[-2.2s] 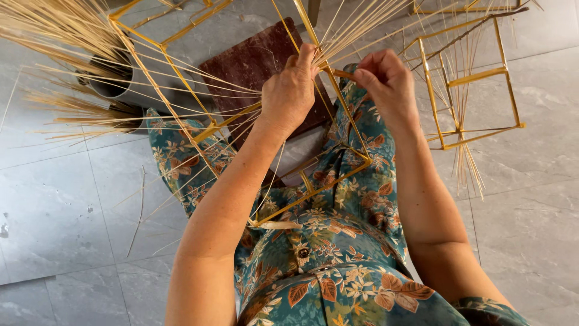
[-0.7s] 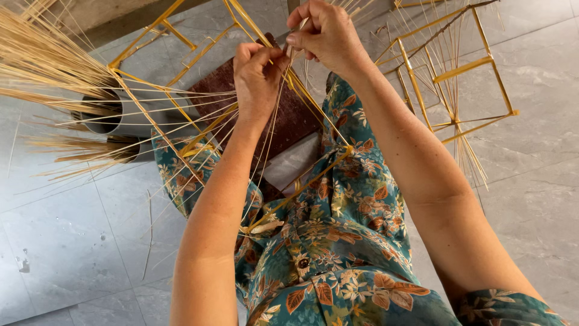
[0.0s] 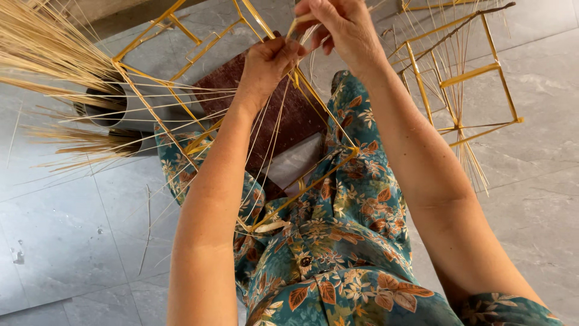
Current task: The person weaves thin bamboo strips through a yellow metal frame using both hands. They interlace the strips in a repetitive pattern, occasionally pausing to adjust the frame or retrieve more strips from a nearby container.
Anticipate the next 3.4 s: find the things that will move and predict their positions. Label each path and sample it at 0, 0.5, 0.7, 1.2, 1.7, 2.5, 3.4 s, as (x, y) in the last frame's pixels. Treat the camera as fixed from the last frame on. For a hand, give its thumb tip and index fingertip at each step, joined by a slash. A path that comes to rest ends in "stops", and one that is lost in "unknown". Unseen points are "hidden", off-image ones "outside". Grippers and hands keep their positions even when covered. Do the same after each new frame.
left hand: (296, 46)/(301, 52) (292, 41)/(301, 53) (291, 47)/(297, 49) (293, 53)/(292, 50) (295, 48)/(292, 45) (291, 78)/(290, 75) (289, 95)/(277, 56)
right hand: (309, 8)/(299, 16) (304, 41)/(300, 33) (306, 43)/(304, 38) (298, 47)/(294, 38) (297, 52)/(296, 44) (306, 35)/(307, 38) (335, 137)/(336, 134)

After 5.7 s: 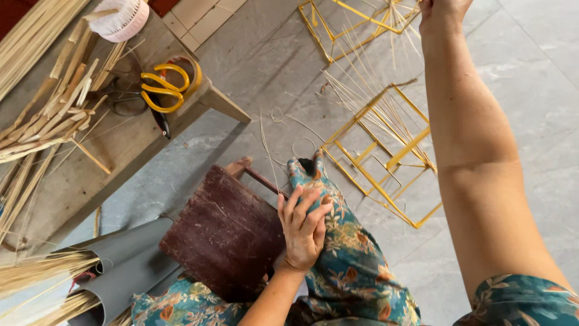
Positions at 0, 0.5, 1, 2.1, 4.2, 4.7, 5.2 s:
yellow frame with bamboo strips: (385, 154) (385, 154) (385, 154) (420, 175) hidden (317, 57) (317, 57)
thin curled bamboo strand: (269, 154) (268, 146) (277, 158) (273, 171) (266, 146) (265, 151) (265, 181)
left hand: (323, 214)/(329, 207) (321, 211)/(326, 203) (312, 215)/(319, 208) (309, 214)/(315, 208) (305, 210)/(311, 201) (304, 210)/(310, 202) (309, 209)/(313, 199)

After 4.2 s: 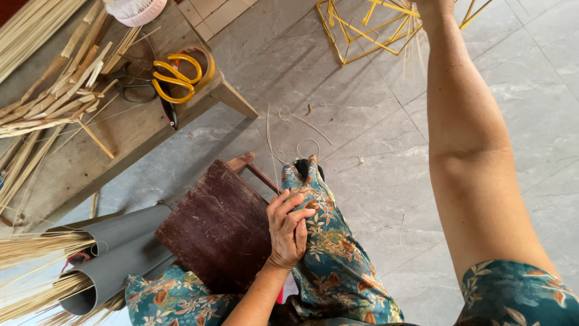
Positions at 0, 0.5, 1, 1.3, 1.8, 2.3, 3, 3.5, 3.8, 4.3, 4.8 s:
thin curled bamboo strand: (271, 149) (270, 154) (267, 184) (253, 186) (232, 189) (214, 192) (214, 198) (214, 198) (215, 196) (218, 193) (220, 189)
left hand: (304, 217)/(311, 209) (303, 217)/(310, 210) (308, 217)/(313, 208) (309, 221)/(309, 210) (309, 230)/(305, 207) (227, 208)/(227, 200) (236, 206)/(236, 200) (238, 208)/(238, 200) (204, 206)/(205, 194) (76, 287)/(68, 288) (114, 258)/(114, 251)

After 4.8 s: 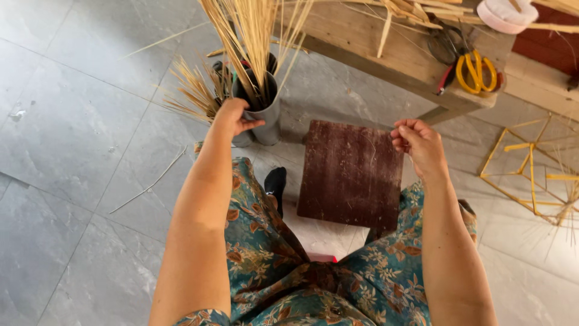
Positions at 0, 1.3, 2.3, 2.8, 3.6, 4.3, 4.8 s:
grey tube holder with bamboo strips: (253, 104) (207, 89) (229, 91) (211, 90) (213, 76) (181, 40) (181, 38)
thin curled bamboo strand: (375, 154) (405, 170) (377, 147) hidden hidden hidden hidden
left hand: (248, 99)/(242, 94) (185, 87)/(170, 76) (217, 71)/(193, 75) (247, 91)/(233, 80) (304, 107)/(307, 105) (292, 110)/(295, 106) (292, 118)/(294, 115)
right hand: (403, 128)/(398, 125) (416, 146)/(411, 143) (398, 139)/(394, 136) (351, 133)/(346, 135) (240, 77)/(240, 74) (207, 42)/(211, 36) (265, 18)/outside

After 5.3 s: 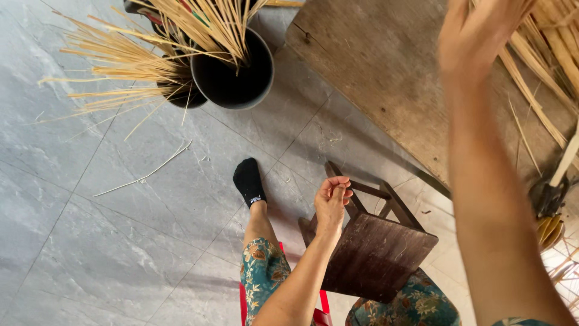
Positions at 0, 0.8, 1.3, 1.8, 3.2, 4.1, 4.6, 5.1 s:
grey tube holder with bamboo strips: (219, 63) (226, 27) (237, 2) outside stops
pair of wide dried husk strips: hidden hidden hidden hidden hidden (363, 154) (386, 230) (413, 230)
bunch of long thin bamboo strips: (468, 53) (518, 53) stops
tied bundle of dried husks: (533, 47) outside stops
left hand: (342, 183)/(346, 179) (337, 168)/(338, 165) (332, 165)/(335, 160) (321, 179)/(321, 172) (276, 226)/(277, 223) (326, 227)/(331, 224) (377, 237)/(375, 217) (377, 225)/(385, 220)

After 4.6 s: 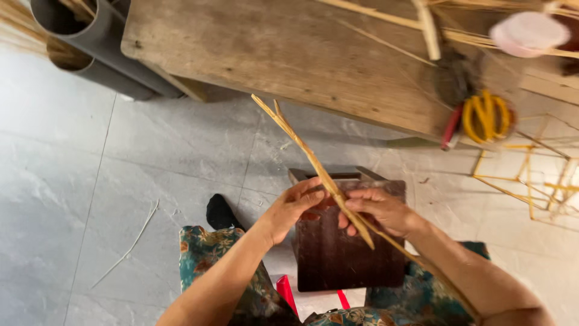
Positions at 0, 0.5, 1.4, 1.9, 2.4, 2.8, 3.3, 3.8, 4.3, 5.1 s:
pair of wide dried husk strips: (333, 188) (351, 171) (429, 278) (451, 273) (418, 271) (423, 239) (409, 232) (257, 111) outside (370, 33)
thin curled bamboo strand: hidden hidden hidden outside outside outside (506, 300) (454, 219) (455, 216) (475, 252)
left hand: (317, 194)/(318, 181) (312, 183)/(319, 176) (378, 289)/(371, 277) outside/(408, 305) (388, 317)/(380, 302) (351, 293)/(343, 282) (316, 292)/(305, 286) (228, 226)/(233, 226) (397, 9)/outside (384, 145)/(396, 122)
right hand: (348, 201)/(334, 204) (400, 216)/(390, 203) outside (418, 297)/(409, 279) (422, 303)/(410, 284) (392, 289)/(386, 273) (412, 244)/(400, 244) (471, 187)/(458, 184) (450, 187)/(440, 183) (451, 192)/(443, 189)

